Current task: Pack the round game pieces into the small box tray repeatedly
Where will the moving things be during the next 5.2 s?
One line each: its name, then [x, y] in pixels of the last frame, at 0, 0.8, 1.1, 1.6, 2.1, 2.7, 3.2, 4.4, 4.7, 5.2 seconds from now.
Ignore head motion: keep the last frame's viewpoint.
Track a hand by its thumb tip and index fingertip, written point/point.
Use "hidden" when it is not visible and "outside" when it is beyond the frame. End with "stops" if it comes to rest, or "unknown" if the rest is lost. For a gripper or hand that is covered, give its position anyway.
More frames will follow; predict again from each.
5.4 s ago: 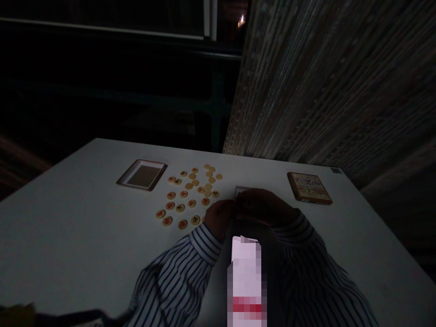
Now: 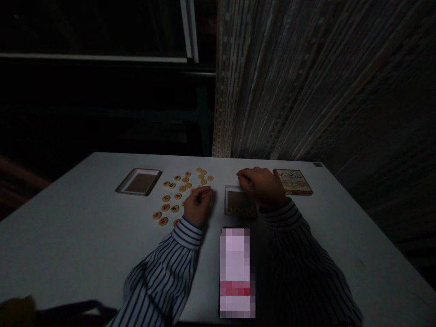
round wooden game piece: [189, 185] hidden hidden hidden [188, 183] [188, 180] [187, 172] [189, 166] stops
left hand: [212, 193]/[211, 189] [181, 163]/[181, 163] [182, 174]/[186, 174] [188, 185]/[189, 185] [188, 185]/[188, 186] [188, 181]/[190, 178] [188, 174]/[191, 169] [186, 166]/[190, 161] [187, 166]/[191, 161] [192, 169]/[194, 161]
right hand: [242, 178]/[237, 177] [231, 178]/[228, 179] [217, 173]/[214, 174] [214, 178]/[214, 182] [212, 180]/[213, 184] [212, 180]/[212, 183] [213, 179]/[213, 184] [213, 180]/[212, 182] stops

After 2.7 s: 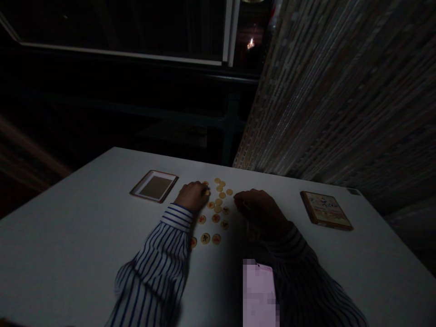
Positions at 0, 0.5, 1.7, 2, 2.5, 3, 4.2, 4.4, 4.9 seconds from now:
round wooden game piece: [207, 192] [209, 185] [214, 180] [215, 180] [217, 181] [222, 183] [244, 197] [248, 199] [252, 201]
left hand: [208, 194]/[209, 190] [210, 188]/[213, 182] [212, 181]/[215, 174] [213, 181]/[216, 174] [219, 187]/[220, 175] [227, 188]/[225, 179] [244, 193]/[246, 190] [247, 195]/[248, 192] [251, 198]/[251, 196]
right hand: [239, 201]/[237, 203] [240, 200]/[239, 204] [240, 200]/[238, 202] [241, 200]/[237, 200] [242, 199]/[239, 199] [247, 197]/[243, 195] [260, 205]/[254, 202] stops

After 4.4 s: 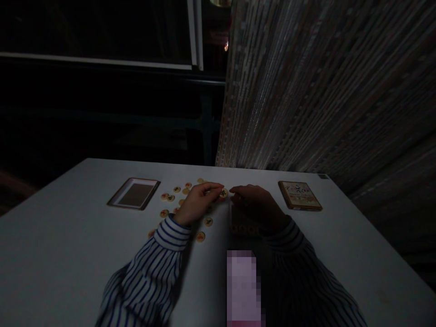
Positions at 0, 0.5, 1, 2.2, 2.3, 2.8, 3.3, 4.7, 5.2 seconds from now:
round wooden game piece: [224, 193] [228, 195] [230, 195] [235, 201] [235, 201] hidden hidden hidden hidden
left hand: [222, 189]/[225, 188] [226, 192]/[228, 191] [228, 194]/[231, 192] [230, 200]/[232, 196] [230, 201]/[232, 196] [228, 207]/[233, 206] [228, 216]/[234, 217] [230, 217]/[236, 214] [230, 218]/[239, 212]
right hand: [234, 198]/[230, 193] [232, 198]/[229, 194] [232, 200]/[230, 193] [236, 206]/[234, 199] [237, 207]/[235, 200] [239, 209]/[239, 206] [237, 217]/[236, 212] [235, 224]/[237, 221] [235, 222]/[236, 221]

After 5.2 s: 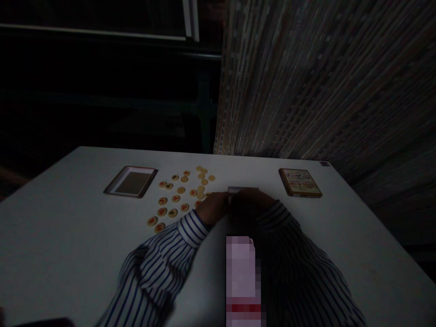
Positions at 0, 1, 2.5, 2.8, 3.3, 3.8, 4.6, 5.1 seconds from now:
left hand: [229, 204]/[238, 199] [226, 210]/[232, 203] [227, 221]/[231, 210] [225, 221]/[231, 210] [225, 222]/[230, 212] [211, 212]/[213, 202] [208, 212]/[208, 204] [209, 212]/[208, 205]
right hand: [234, 209]/[235, 208] [262, 202]/[257, 196] [264, 216]/[258, 206] [264, 216]/[259, 205] [263, 215]/[259, 206] [266, 213]/[263, 206] [240, 215]/[236, 208] [242, 218]/[237, 210]

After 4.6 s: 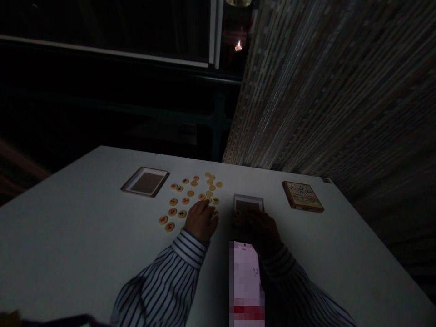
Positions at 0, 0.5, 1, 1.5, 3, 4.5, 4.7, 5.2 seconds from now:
round wooden game piece: [215, 213] [215, 214] [216, 214] [219, 210] [240, 210] stops
left hand: [216, 217]/[216, 209] [216, 217]/[215, 210] [216, 216]/[215, 211] [219, 213]/[218, 204] [240, 215]/[239, 209] [236, 209]/[236, 205] stops
right hand: [245, 222]/[242, 215] [247, 225]/[243, 217] [248, 225]/[243, 216] [249, 223]/[245, 217] [259, 216]/[255, 213] [239, 210]/[239, 213] stops

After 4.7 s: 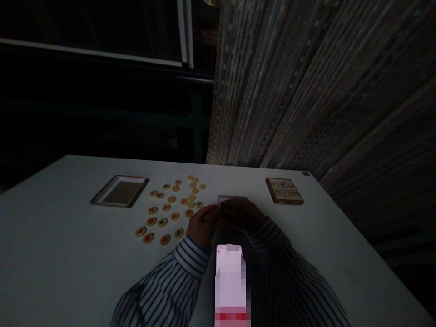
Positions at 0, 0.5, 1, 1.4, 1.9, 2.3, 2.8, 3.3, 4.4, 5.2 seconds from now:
left hand: [218, 211]/[218, 207] [218, 212]/[220, 209] [215, 215]/[217, 210] [217, 217]/[218, 211] [218, 218]/[219, 213] [218, 218]/[220, 213] [218, 218]/[219, 213] [218, 218]/[220, 213] [218, 218]/[219, 213] [200, 202]/[201, 196]
right hand: [220, 214]/[223, 214] [220, 213]/[225, 213] [226, 213]/[229, 212] [229, 214]/[231, 213] [229, 214]/[231, 214] [230, 215]/[231, 214] [230, 216]/[231, 216] [230, 217]/[230, 216] [236, 212]/[233, 209] [223, 196]/[220, 194]

